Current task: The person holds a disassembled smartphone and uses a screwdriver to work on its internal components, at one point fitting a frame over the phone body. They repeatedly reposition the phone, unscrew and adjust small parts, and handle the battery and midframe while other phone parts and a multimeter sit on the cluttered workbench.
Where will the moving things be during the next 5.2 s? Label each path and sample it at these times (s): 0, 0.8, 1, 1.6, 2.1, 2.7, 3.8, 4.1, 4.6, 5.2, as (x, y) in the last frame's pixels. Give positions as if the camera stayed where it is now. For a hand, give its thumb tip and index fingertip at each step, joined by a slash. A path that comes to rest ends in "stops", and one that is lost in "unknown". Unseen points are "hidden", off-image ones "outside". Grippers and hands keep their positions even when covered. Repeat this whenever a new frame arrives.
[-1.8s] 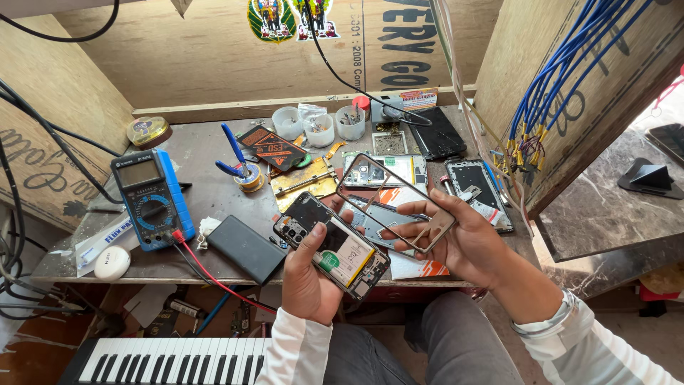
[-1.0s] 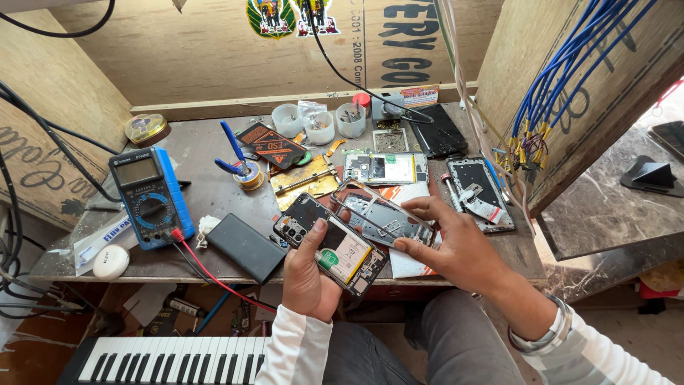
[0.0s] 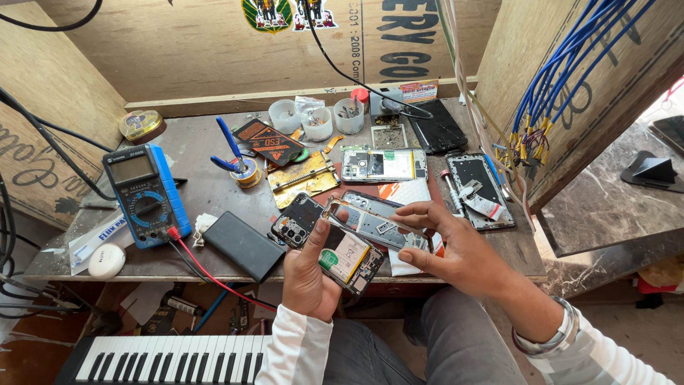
opened smartphone with exposed battery: (328, 244) (336, 249) (338, 247) (344, 248) (337, 249) (318, 257) (336, 254) (341, 253) stops
hollow phone midframe: (377, 229) (387, 257) (386, 257) (393, 257) (383, 256) (357, 259) (379, 261) (386, 260) (389, 260) (392, 260)
black motherboard cover plate: (299, 218) (306, 221) (309, 220) (317, 221) (306, 222) (288, 232) (306, 228) (311, 228) stops
left hand: (322, 221)/(334, 207) (331, 232)/(333, 208) (336, 231)/(335, 207) (351, 234)/(342, 206) (320, 228)/(341, 211) (297, 235)/(317, 217) (323, 233)/(338, 216) (329, 232)/(345, 215) (334, 232)/(347, 217) (337, 233)/(351, 216)
right hand: (402, 256)/(401, 210) (395, 234)/(390, 219) (386, 233)/(382, 220) (387, 235)/(384, 222) (391, 228)/(387, 212) (405, 222)/(400, 206) (393, 218)/(413, 192) (386, 229)/(401, 205) (384, 230)/(403, 213) (385, 229)/(404, 211)

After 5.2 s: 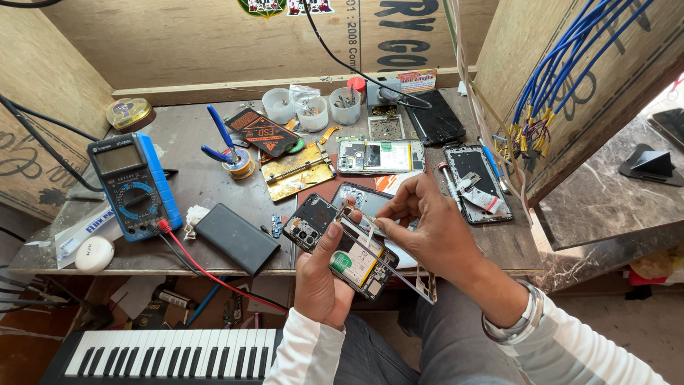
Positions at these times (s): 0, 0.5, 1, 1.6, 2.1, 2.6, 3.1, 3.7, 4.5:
hollow phone midframe: (388, 253) (389, 253) (390, 253) (389, 256) (389, 255) (387, 253) (380, 247) (384, 264) (389, 275)
left hand: (332, 226)/(347, 209) (339, 227)/(340, 203) (344, 230)/(332, 204) (348, 232)/(338, 205) (347, 229)/(339, 202) (332, 222)/(346, 203) (321, 214)/(343, 202) (324, 215)/(350, 204) (332, 226)/(351, 212)
right hand: (381, 222)/(400, 203) (378, 223)/(398, 208) (376, 225)/(391, 213) (377, 224)/(383, 203) (380, 220)/(379, 202) (379, 214)/(380, 199) (382, 201)/(384, 196) (373, 217)/(363, 196) (365, 228)/(356, 220)

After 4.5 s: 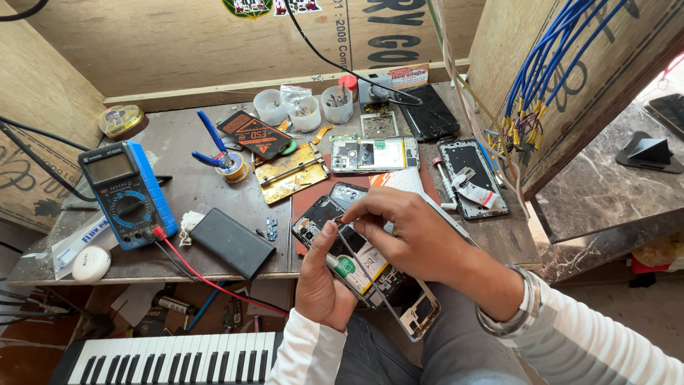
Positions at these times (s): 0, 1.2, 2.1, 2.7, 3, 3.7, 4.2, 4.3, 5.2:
opened smartphone with exposed battery: (348, 252) (335, 248) (338, 246) (357, 258) (360, 254) (352, 252) (377, 245) (382, 247) (406, 243)
hollow phone midframe: (387, 274) (369, 265) (381, 251) (371, 218) (365, 186) (363, 179) (352, 181) (351, 179) (357, 177)
black motherboard cover plate: (318, 221) (303, 219) (304, 221) (326, 231) (330, 227) (319, 226) (345, 213) (351, 214) (379, 208)
left hand: (328, 227)/(347, 212) (309, 221)/(343, 204) (313, 223)/(337, 202) (320, 222)/(320, 209) (317, 213)/(332, 202) (270, 217)/(308, 200) (311, 211)/(290, 189) (302, 210)/(287, 189) (348, 217)/(300, 176)
right hand: (361, 227)/(351, 220) (474, 314)/(468, 305) (391, 265)/(374, 247) (382, 278)/(379, 253) (379, 269)/(378, 247) (380, 268)/(376, 246) (408, 263)/(400, 240) (413, 264)/(405, 241) (438, 261)/(425, 243)

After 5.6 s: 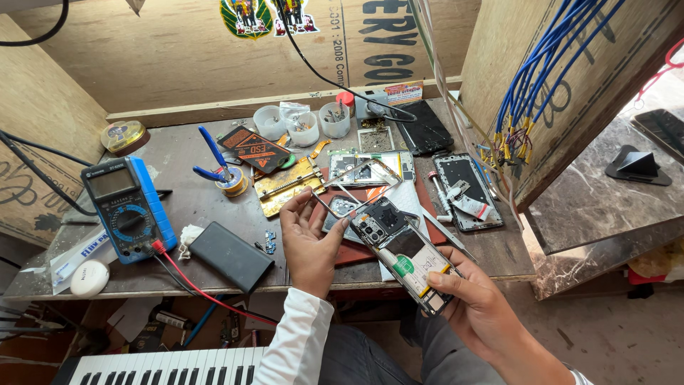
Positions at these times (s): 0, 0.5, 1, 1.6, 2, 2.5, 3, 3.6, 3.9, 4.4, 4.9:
opened smartphone with exposed battery: (405, 255) (404, 256) (398, 260) (393, 262) (384, 271) (397, 284) (402, 289) (394, 283) (392, 284) (395, 294) (403, 296)
black motherboard cover plate: (378, 220) (377, 222) (372, 227) (367, 227) (362, 235) (381, 243) (389, 234) (439, 286) (432, 289) (413, 258) (396, 229)
left hand: (346, 222)/(309, 194) (336, 229)/(318, 211) (367, 247)/(349, 221) (356, 247)/(357, 221) (355, 257)/(370, 226) (367, 261)/(388, 233) (357, 251)/(408, 242) (354, 250)/(400, 241) (359, 253)/(389, 239) (364, 259)/(395, 246) (352, 256)/(405, 246)
right hand: (437, 273)/(428, 254) (435, 274)/(424, 256) (426, 283)/(423, 260) (423, 285)/(418, 260) (416, 280)/(417, 264) (402, 256)/(393, 217) (414, 248)/(412, 236) (456, 288)/(462, 283) (450, 296)/(447, 286) (444, 282)/(442, 278) (436, 241)/(430, 228)

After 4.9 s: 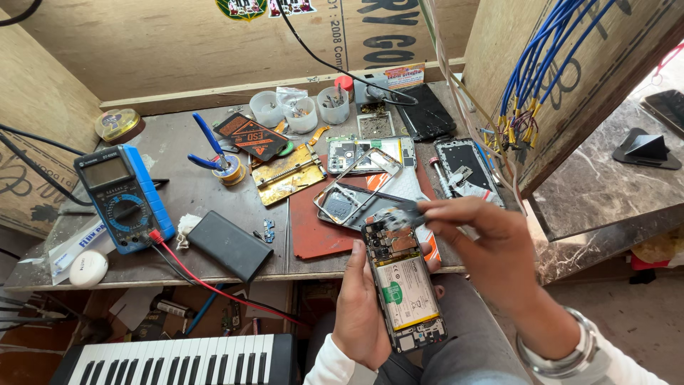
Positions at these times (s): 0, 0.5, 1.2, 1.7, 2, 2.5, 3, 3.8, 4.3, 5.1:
opened smartphone with exposed battery: (404, 284) (403, 282) (402, 283) (405, 287) (402, 287) (420, 301) (416, 302) (400, 305) (370, 303) (317, 231)
black motherboard cover plate: (397, 217) (389, 240) (389, 240) (393, 244) (390, 244) (413, 260) (411, 259) (386, 261) (348, 262) (297, 199)
left hand: (353, 245)/(406, 234) (358, 244)/(400, 232) (361, 247)/(396, 234) (380, 259)/(393, 233) (378, 258)/(390, 229) (400, 266)/(418, 236) (404, 270)/(417, 242) (384, 273)/(402, 244) (346, 275)/(366, 249) (292, 211)/(316, 188)
right hand: (438, 229)/(432, 215) (409, 267)/(411, 249) (410, 267)/(407, 251) (419, 272)/(416, 260) (416, 282)/(414, 269) (397, 238)/(391, 236) (399, 231)/(387, 230) (407, 245)/(402, 225) (437, 216)/(429, 208) (433, 180)/(438, 172)

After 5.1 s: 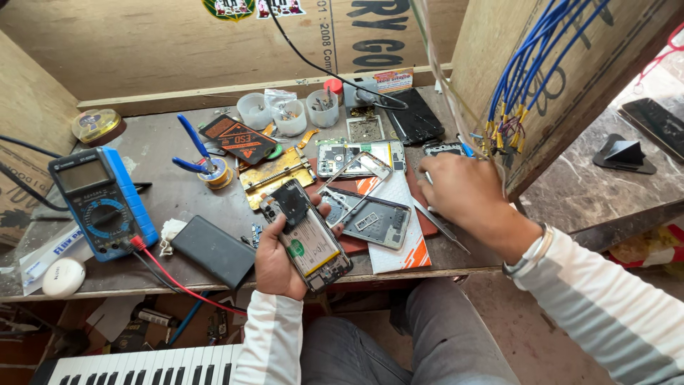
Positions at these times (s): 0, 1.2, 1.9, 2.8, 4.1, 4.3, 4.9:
opened smartphone with exposed battery: (306, 235) (319, 240) (319, 240) (361, 266) (380, 282) (383, 285) (387, 291)
black motherboard cover plate: (285, 203) (300, 208) (300, 208) (347, 227) (364, 238) (367, 241) (371, 246)
precision screwdriver with pink cap: (426, 176) (388, 198) (396, 186) (411, 192) (408, 239) stops
left hand: (280, 215)/(305, 192) (297, 218)/(323, 198) (296, 219)/(318, 198) (345, 235)/(363, 211) (366, 262)/(378, 232) (370, 255)/(385, 228) (374, 262)/(375, 224)
right hand: (421, 184)/(426, 176) (394, 218)/(388, 195) (400, 206)/(391, 181) (383, 214)/(410, 179) (382, 250)/(411, 225) (386, 242)/(417, 216) (384, 242)/(414, 220)

